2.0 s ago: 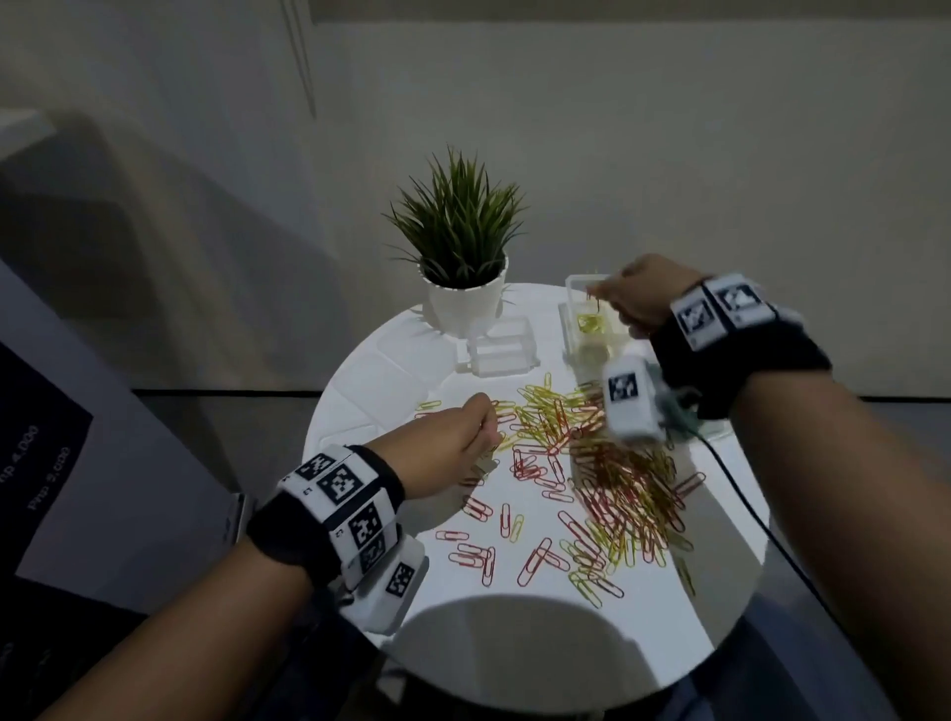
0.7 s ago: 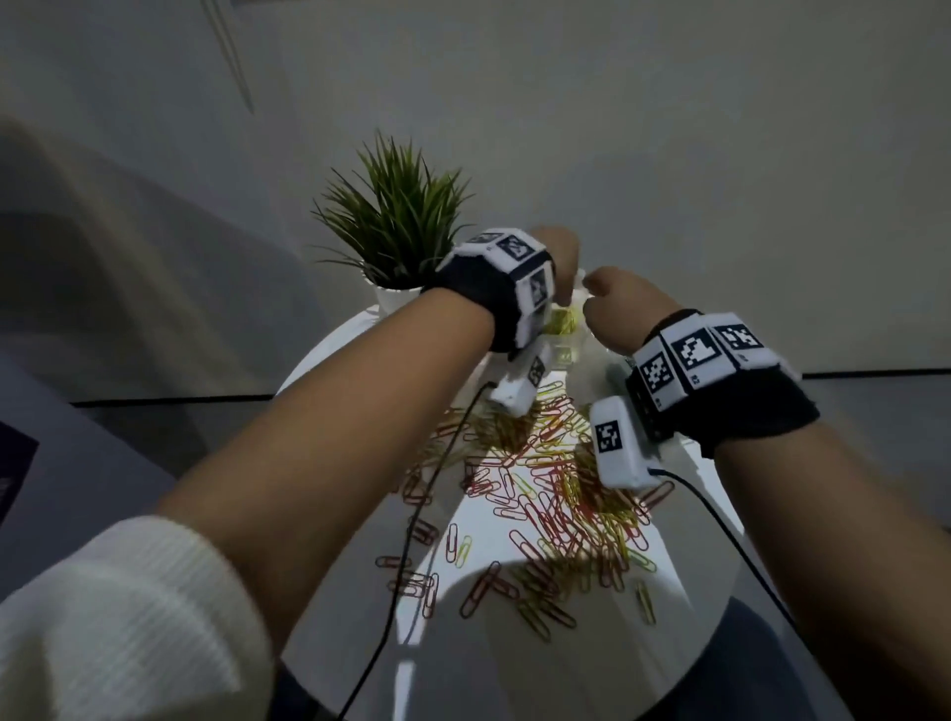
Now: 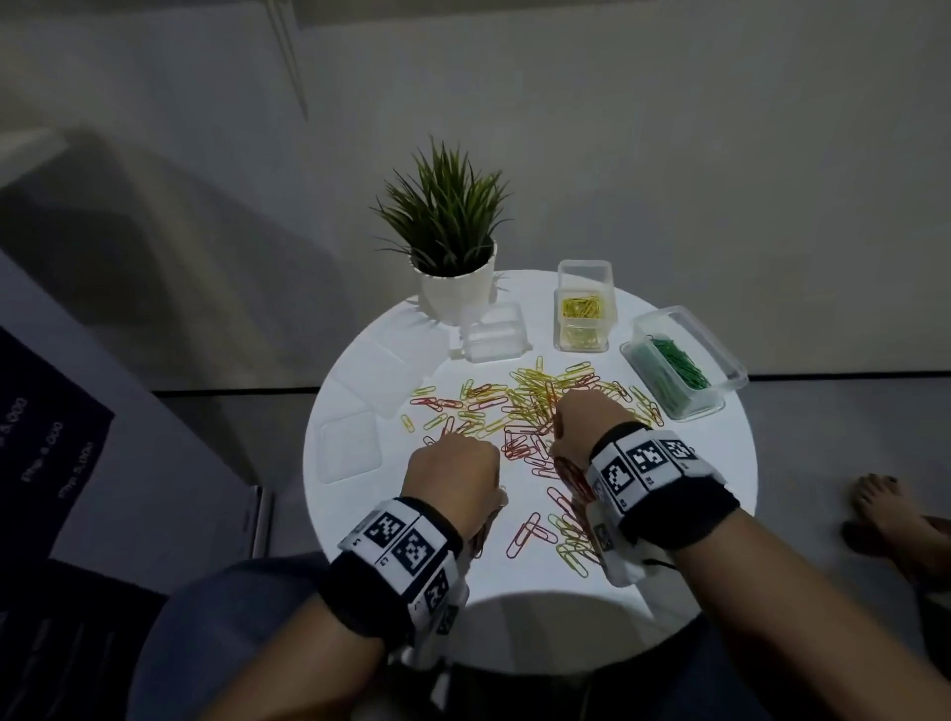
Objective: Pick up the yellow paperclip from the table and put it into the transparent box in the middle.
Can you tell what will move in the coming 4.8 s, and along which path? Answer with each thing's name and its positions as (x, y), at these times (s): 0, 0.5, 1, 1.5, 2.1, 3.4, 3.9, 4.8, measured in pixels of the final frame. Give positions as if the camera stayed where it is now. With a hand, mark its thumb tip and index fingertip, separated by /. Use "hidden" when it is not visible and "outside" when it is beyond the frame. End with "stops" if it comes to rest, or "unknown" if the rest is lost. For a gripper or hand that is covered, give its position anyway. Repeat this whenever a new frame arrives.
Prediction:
left hand: (505, 483)/(489, 478) (464, 437)/(471, 429) (475, 420)/(469, 413) (468, 407)/(464, 415) (393, 399)/(419, 410) (437, 428)/(432, 446) (376, 384)/(383, 401) (414, 399)/(407, 409)
right hand: (556, 441)/(559, 429) (532, 413)/(522, 416) (492, 420)/(492, 419) (495, 428)/(494, 423) (475, 385)/(470, 403) (491, 431)/(485, 445) (460, 443)/(466, 443) (486, 400)/(469, 398)

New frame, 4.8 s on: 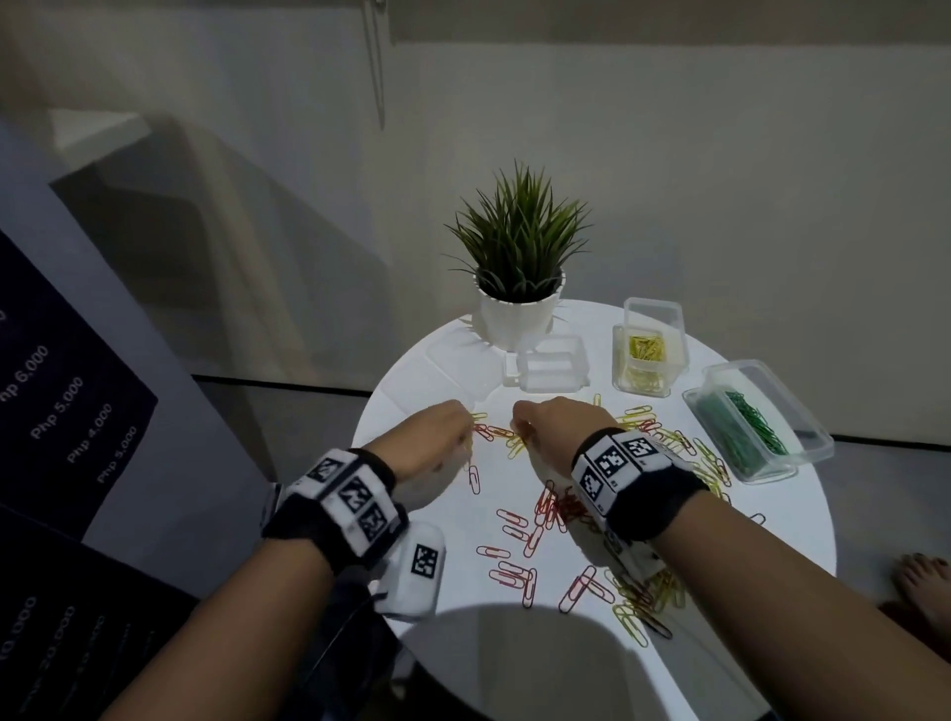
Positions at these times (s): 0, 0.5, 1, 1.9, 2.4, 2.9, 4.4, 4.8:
left hand: (472, 426)/(464, 437) (515, 425)/(507, 443) (515, 468)/(508, 470) (503, 419)/(522, 433) (537, 451)/(532, 450) (530, 432)/(521, 445) (548, 497)/(533, 491) (528, 438)/(521, 457)
right hand: (541, 435)/(523, 430) (568, 428)/(576, 440) (597, 433)/(592, 434) (588, 417)/(577, 426) (579, 437)/(604, 454) (598, 435)/(604, 452) (595, 453)/(597, 461) (577, 476)/(598, 480)

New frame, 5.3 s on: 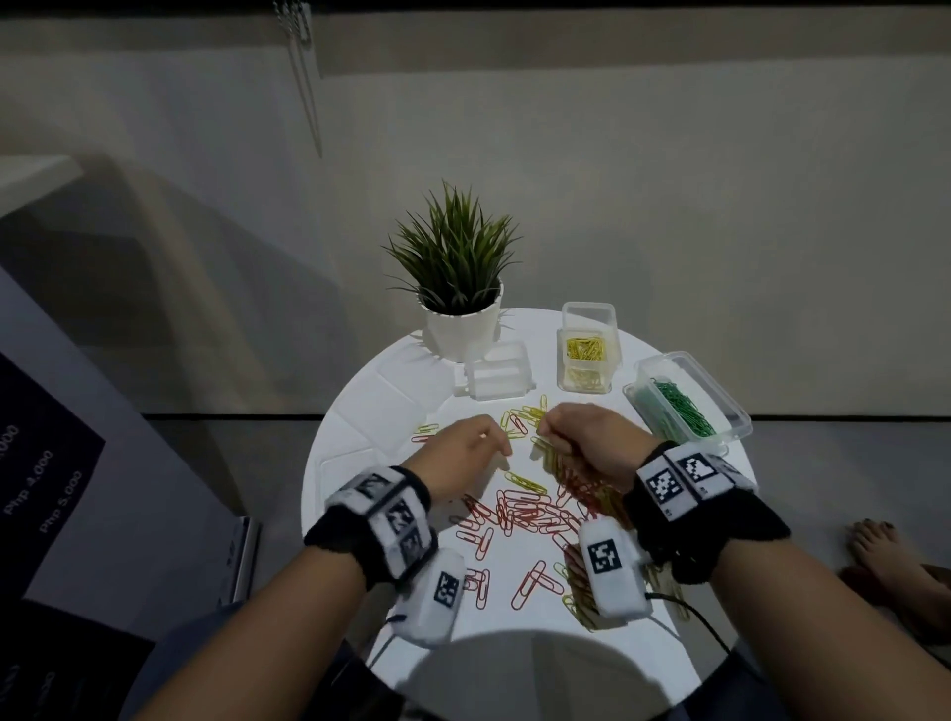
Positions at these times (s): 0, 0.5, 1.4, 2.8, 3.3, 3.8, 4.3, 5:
bunch of yellow paperclips: hidden hidden (584, 454) (562, 407) hidden hidden hidden hidden
left hand: (500, 435)/(506, 454) (504, 468)/(501, 473) (517, 435)/(505, 439) (508, 406)/(486, 423) (494, 422)/(484, 444) (446, 414)/(466, 425) (523, 437)/(524, 435) (495, 419)/(497, 429)
right hand: (548, 418)/(541, 438) (517, 472)/(533, 476) (570, 406)/(567, 423) (539, 386)/(548, 391) (519, 416)/(527, 417) (535, 389)/(541, 407) (576, 402)/(568, 417) (595, 307)/(588, 312)

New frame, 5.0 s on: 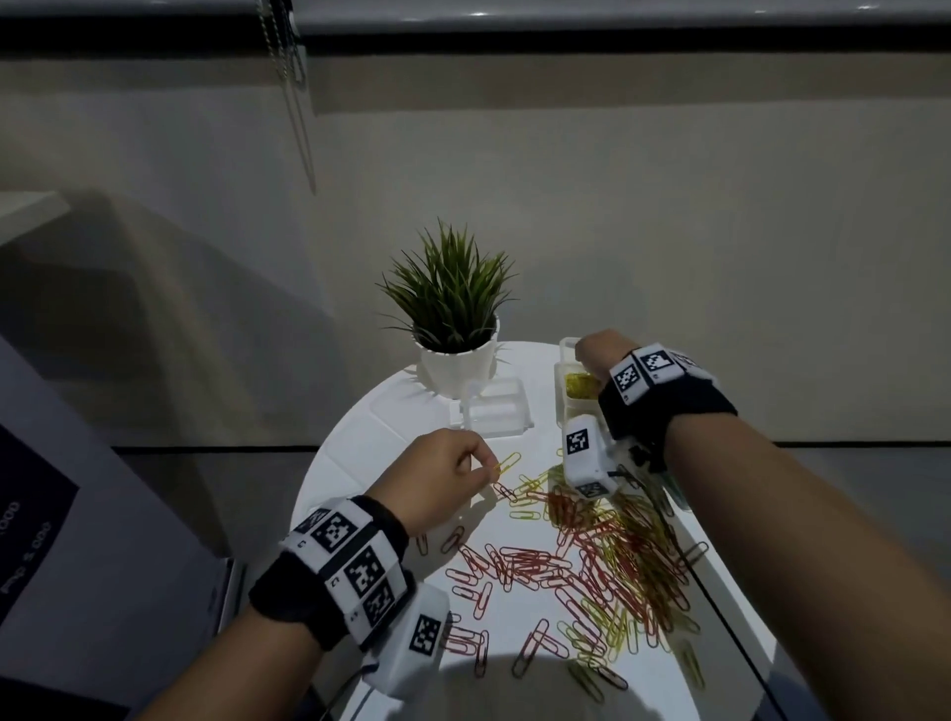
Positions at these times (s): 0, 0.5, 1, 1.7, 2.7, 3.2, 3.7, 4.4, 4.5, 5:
left hand: (493, 464)/(495, 476) (576, 349)/(574, 354) (587, 343)/(584, 353) (496, 411)/(505, 415) (408, 541)/(429, 505) (422, 482)/(428, 477) (424, 485)/(431, 485) (483, 477)/(485, 495) (497, 489)/(489, 495) (501, 513)/(495, 506)
right hand: (593, 344)/(586, 348) (599, 422)/(588, 412) (596, 431)/(587, 429) (565, 452)/(550, 417) (493, 519)/(467, 470) (457, 487)/(447, 473) (550, 466)/(531, 463) (535, 508)/(529, 506) (530, 513)/(525, 505) (597, 478)/(595, 476)

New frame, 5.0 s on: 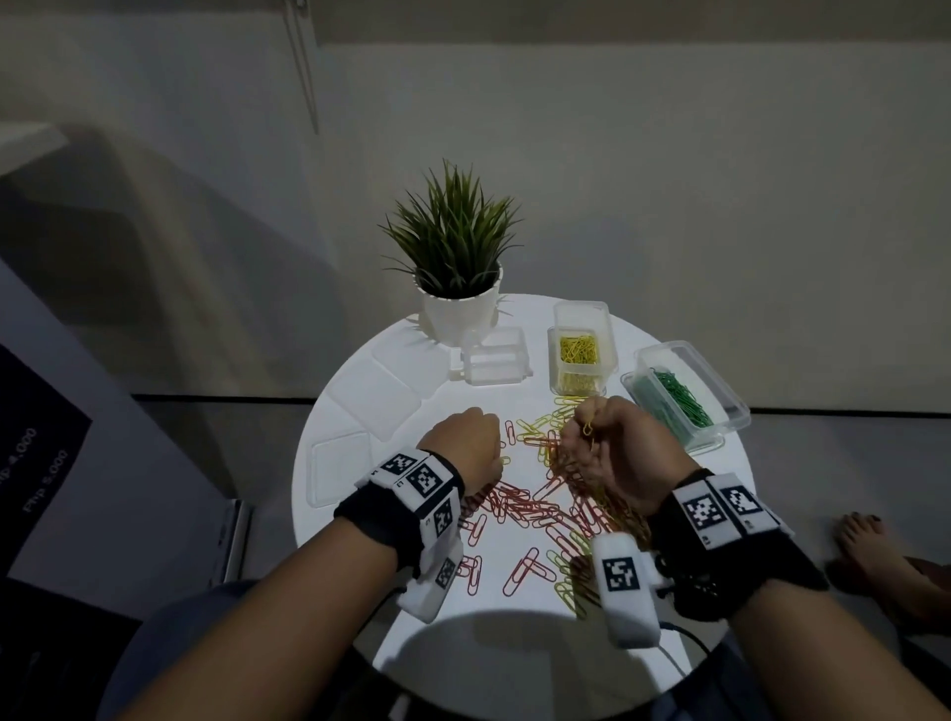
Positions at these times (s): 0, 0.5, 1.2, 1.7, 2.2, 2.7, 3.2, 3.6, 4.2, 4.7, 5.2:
left hand: (497, 454)/(491, 448) (455, 419)/(469, 423) (531, 424)/(528, 405) (512, 430)/(498, 440) (481, 359)/(477, 377) (498, 401)/(496, 406) (535, 433)/(522, 430) (490, 385)/(486, 394) (572, 458)/(554, 453) (502, 464)/(477, 457) (489, 424)/(486, 434)
right hand: (590, 419)/(588, 417) (552, 503)/(512, 448) (542, 451)/(530, 441) (526, 447)/(530, 455) (542, 420)/(518, 427) (513, 464)/(523, 457) (575, 402)/(567, 413) (550, 425)/(545, 412) (617, 418)/(619, 434) (563, 444)/(558, 446) (538, 433)/(539, 444)

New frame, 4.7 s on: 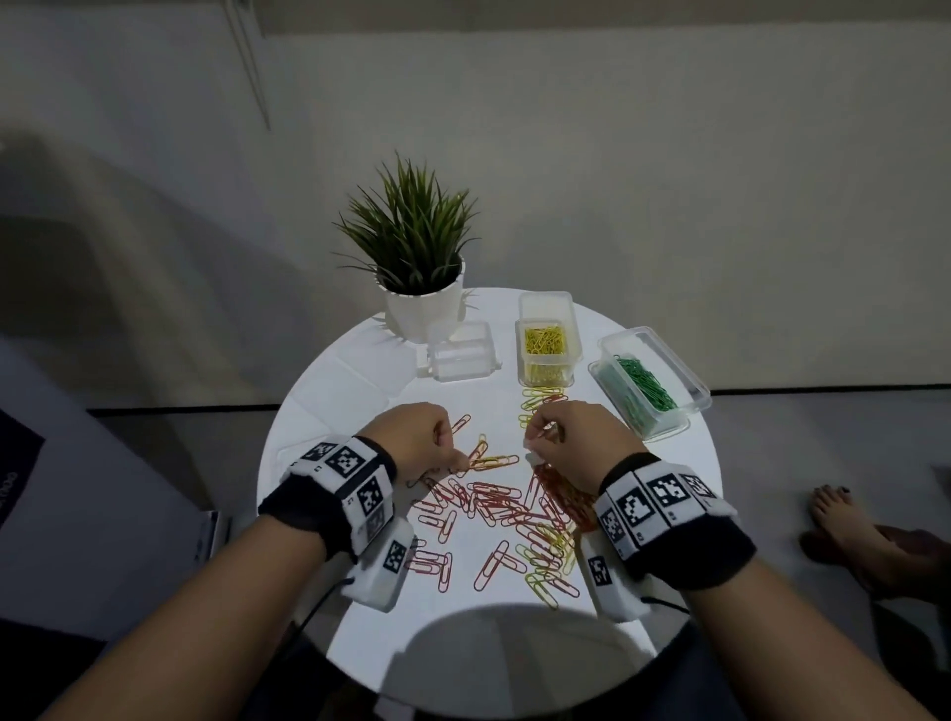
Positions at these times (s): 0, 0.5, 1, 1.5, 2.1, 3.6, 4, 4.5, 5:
bunch of yellow paperclips: hidden hidden (562, 433) hidden hidden hidden hidden (582, 561) (608, 575)
bunch of yellow paperclips: hidden hidden hidden hidden (436, 478) hidden (413, 518) hidden hidden
left hand: (471, 459)/(446, 453) (457, 420)/(455, 430) (488, 440)/(473, 439) (462, 379)/(460, 393) (452, 451)/(460, 452) (448, 508)/(439, 524) (426, 477)/(427, 501) (521, 553)/(516, 549) (509, 571)/(500, 566)
right hand: (531, 435)/(527, 438) (506, 426)/(507, 437) (547, 387)/(545, 414) (534, 520)/(489, 497) (590, 558)/(559, 581) (524, 574)/(523, 559) (540, 521)/(551, 543) (566, 498)/(550, 521) (591, 531)/(556, 531)

